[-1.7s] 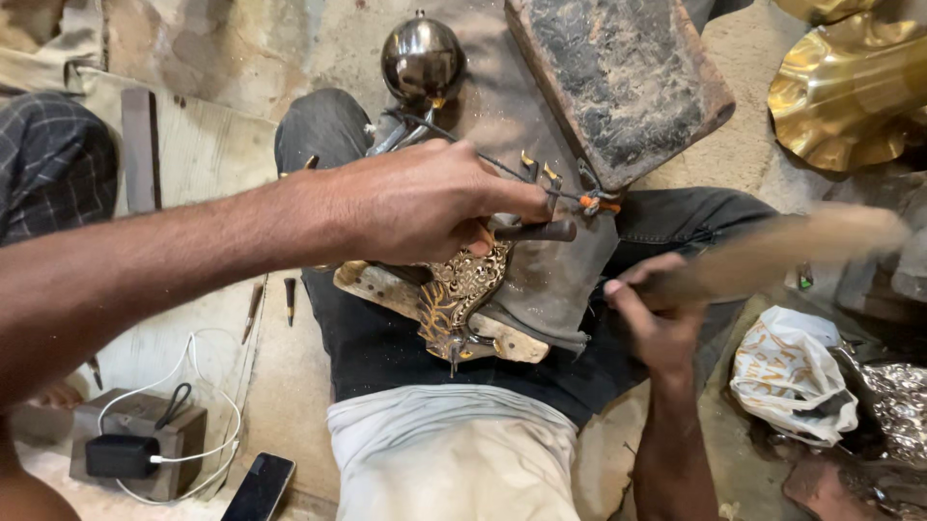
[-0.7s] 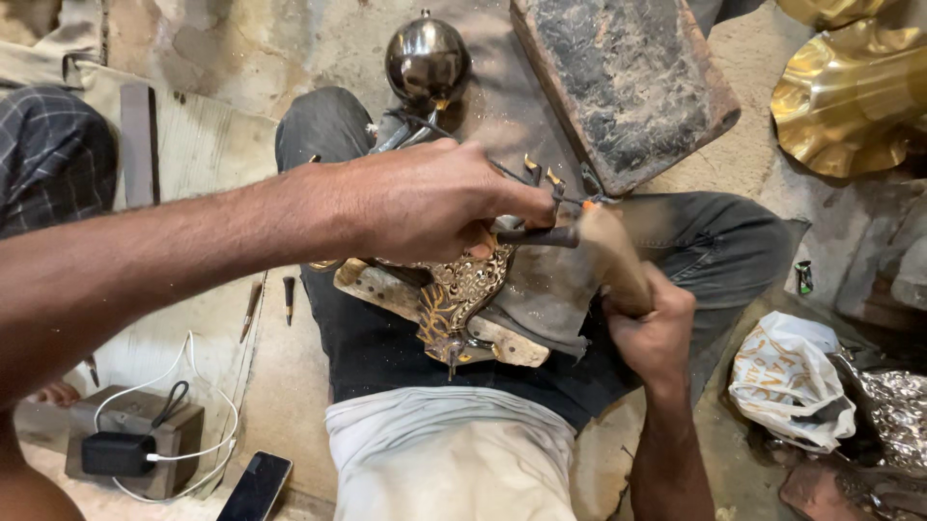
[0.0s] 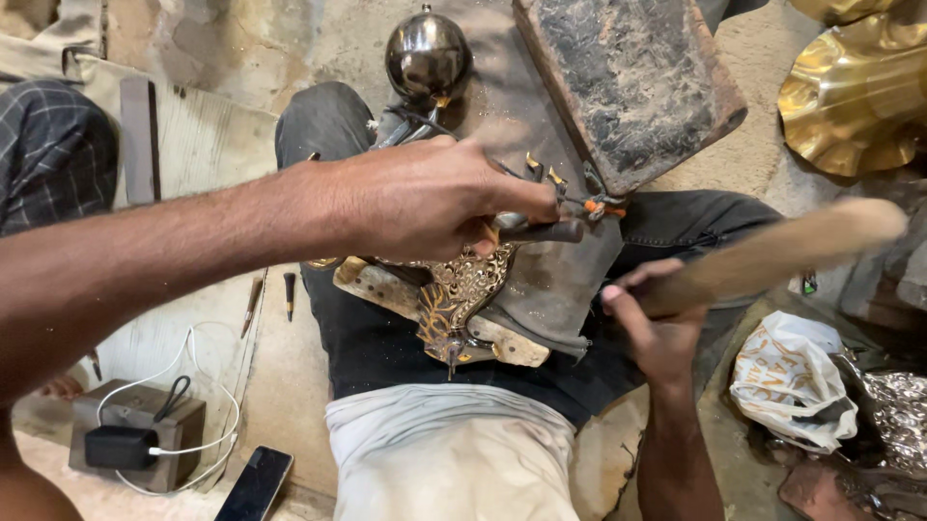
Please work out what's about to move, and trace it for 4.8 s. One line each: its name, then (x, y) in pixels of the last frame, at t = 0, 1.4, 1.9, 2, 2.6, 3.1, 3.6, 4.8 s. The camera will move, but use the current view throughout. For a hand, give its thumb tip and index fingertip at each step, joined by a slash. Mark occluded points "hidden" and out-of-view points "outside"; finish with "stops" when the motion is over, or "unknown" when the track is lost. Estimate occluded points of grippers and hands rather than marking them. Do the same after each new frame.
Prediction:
wooden mallet stick: (768, 256) (631, 247) (638, 257) (742, 251) (624, 253) (672, 294) (823, 270) (677, 260)
dark metal chisel: (537, 232) (524, 217) (529, 219) (526, 218) stops
left hand: (480, 237)/(545, 217) (478, 223)/(527, 202) (473, 231)/(531, 202) (472, 231)/(533, 202) (473, 233)/(529, 202) (469, 231)/(535, 201) (462, 226)/(531, 201) (460, 224)/(527, 208)
right hand: (611, 288)/(632, 280) (621, 301)/(654, 273) (621, 313)/(655, 282) (636, 308)/(672, 283) (622, 308)/(652, 284) (633, 308)/(673, 277) (643, 306)/(691, 281) (640, 328)/(669, 291)

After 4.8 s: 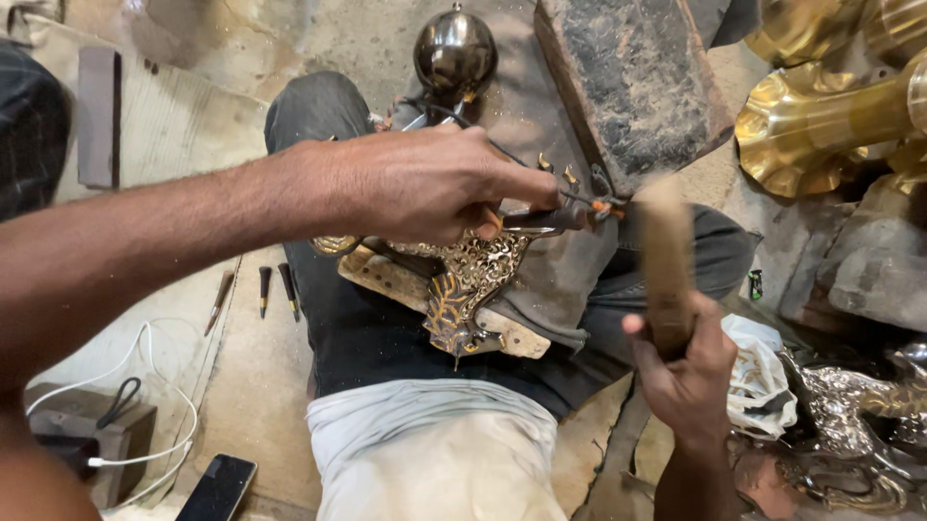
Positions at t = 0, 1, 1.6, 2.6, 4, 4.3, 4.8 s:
wooden mallet stick: (666, 263) (679, 269) (678, 276) (791, 313) (642, 292) (660, 283) (726, 277)
dark metal chisel: (545, 220) (531, 231) (535, 232) (536, 235) (540, 239) (547, 214) (548, 225)
left hand: (486, 218)/(550, 206) (487, 249)/(531, 214) (486, 244)/(536, 214) (491, 254)/(541, 219) (492, 250)/(554, 228) (502, 231)/(561, 208) (504, 241)/(561, 207)
right hand: (630, 325)/(659, 291) (639, 305)/(688, 269) (645, 320)/(670, 319) (632, 330)/(675, 307) (616, 338)/(648, 318) (615, 342)/(644, 325) (630, 319)/(669, 294)

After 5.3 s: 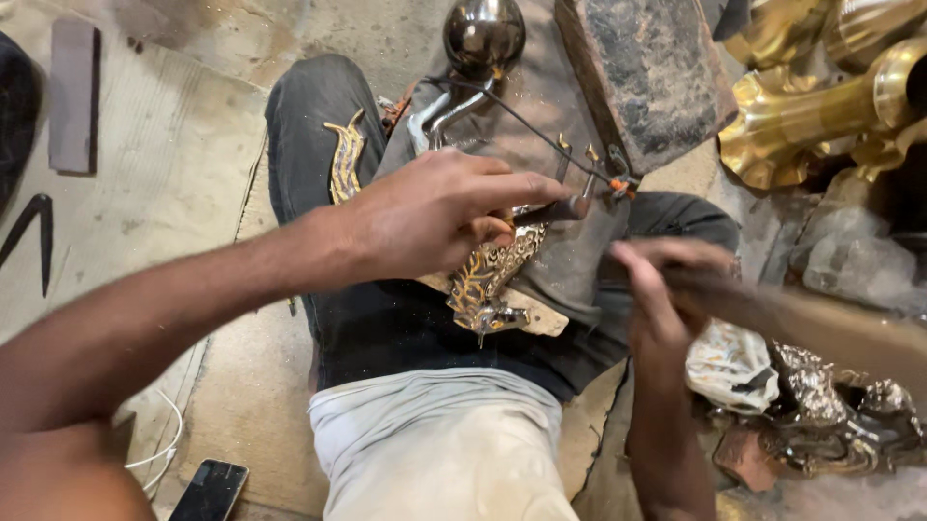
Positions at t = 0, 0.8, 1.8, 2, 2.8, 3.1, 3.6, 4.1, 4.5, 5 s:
wooden mallet stick: (797, 316) (693, 182) (768, 203) (639, 183) (607, 189) (637, 199) (607, 210) (612, 209) (599, 207) (622, 215)
dark metal chisel: (546, 213) (525, 201) (532, 204) (536, 209) (540, 214) (543, 216) (538, 223) (543, 226) (537, 231) (544, 233)
left hand: (512, 234)/(569, 194) (477, 217)/(531, 174) (491, 221)/(537, 183) (482, 217)/(542, 182) (480, 217)/(550, 191) (482, 216)/(554, 192) (489, 227)/(565, 197) (515, 237)/(573, 201) (499, 235)/(579, 205) (497, 227)/(581, 214)
right hand: (660, 275)/(709, 256) (647, 279)/(693, 199) (711, 315)/(778, 249) (681, 302)/(732, 237) (646, 317)/(707, 263) (665, 331)/(718, 274) (635, 345)/(695, 294) (622, 356)/(684, 317) (606, 350)/(682, 320) (624, 359)/(686, 317)

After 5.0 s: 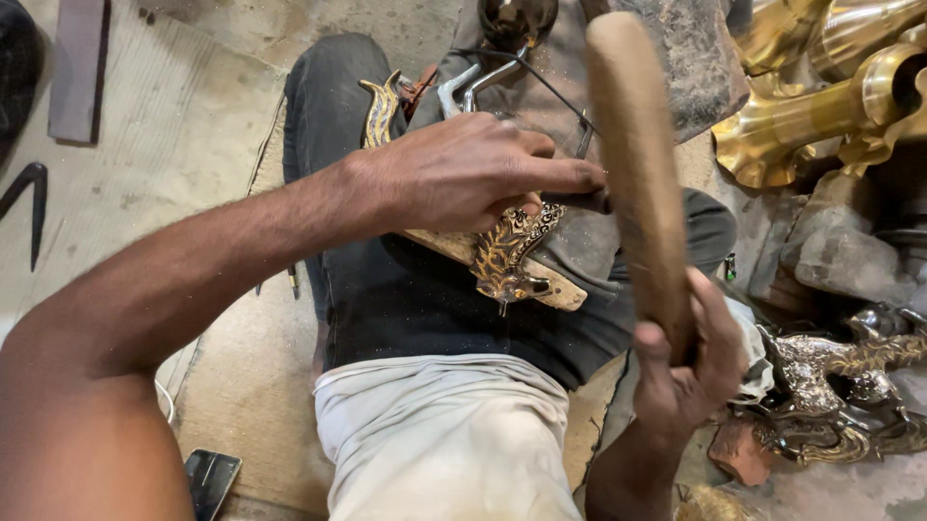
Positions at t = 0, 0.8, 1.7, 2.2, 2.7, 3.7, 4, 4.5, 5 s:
wooden mallet stick: (643, 185) (808, 258) (639, 196) (650, 182) (645, 178) (818, 175) (645, 168) (637, 166) (638, 163)
dark metal chisel: (571, 198) (576, 203) (572, 192) (573, 187) (571, 184) (573, 176) (572, 175) stops
left hand: (523, 194)/(609, 177) (538, 203)/(615, 182) (536, 197)/(618, 163) (542, 187)/(619, 162) (537, 187)/(614, 158) (527, 177)/(606, 156) (532, 179)/(611, 145) (524, 173)/(614, 141) (526, 172)/(611, 137)
right hand: (645, 323)/(703, 284) (670, 351)/(736, 316) (644, 321)/(703, 285) (664, 313)/(721, 270) (675, 307)/(725, 266) (701, 300)/(746, 258) (673, 288)/(732, 239) (677, 288)/(739, 229) (675, 277)/(732, 224)

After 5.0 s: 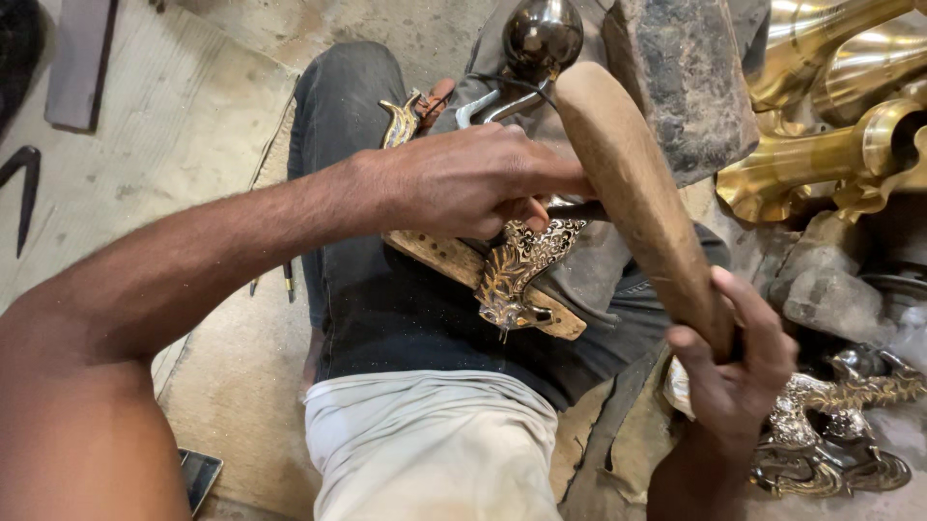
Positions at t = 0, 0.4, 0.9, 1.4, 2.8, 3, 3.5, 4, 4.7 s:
wooden mallet stick: (645, 207) (821, 177) (822, 178) (815, 176) (643, 191) (757, 233) (841, 240) (790, 237) (644, 193)
right hand: (673, 323)/(731, 275) (694, 337)/(753, 287) (703, 329)/(748, 277) (697, 319)/(742, 262) (677, 319)/(732, 272) (680, 316)/(729, 260) (714, 319)/(776, 277) (713, 343)/(779, 299) (655, 323)/(711, 283)

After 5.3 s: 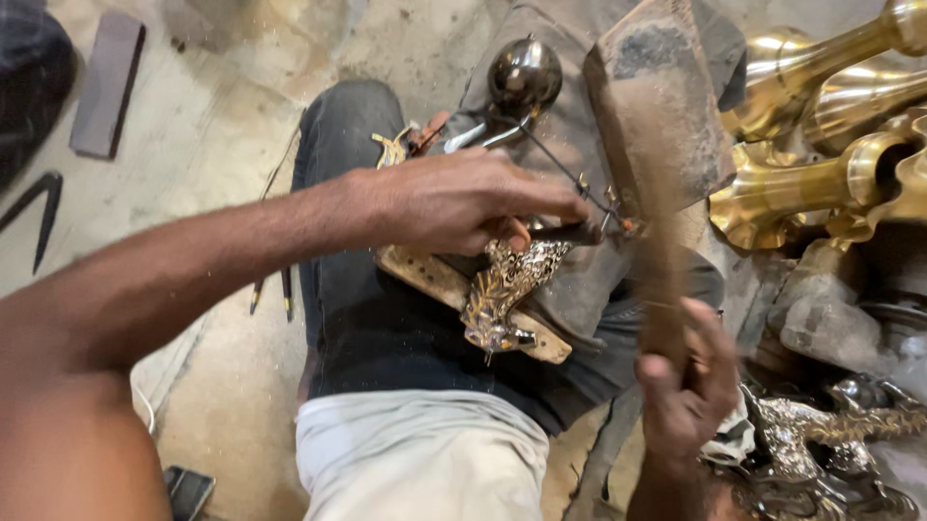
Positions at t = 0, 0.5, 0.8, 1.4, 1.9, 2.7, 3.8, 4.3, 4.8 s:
wooden mallet stick: (655, 232) (630, 230) (668, 239) (695, 228) (628, 185) (501, 152) (432, 47) (499, 14) (463, 55)
dark metal chisel: (561, 233) (565, 234) (564, 234) (508, 85) (466, 156) (459, 195) (458, 176) (458, 172) (457, 168)
left hand: (532, 246)/(594, 221) (531, 245)/(598, 219) (533, 250)/(595, 218) (521, 132)/(562, 71) (492, 204)/(471, 128) (482, 211)/(449, 156) (487, 206)/(452, 140) (483, 204)/(461, 144) (478, 203)/(463, 143)
right hand: (652, 357)/(696, 315) (641, 358)/(689, 307) (655, 358)/(705, 313) (659, 351)/(705, 306) (645, 302)/(695, 246) (623, 252)/(618, 146) (593, 187)/(564, 129) (578, 138)/(564, 26) (593, 159)/(564, 57)

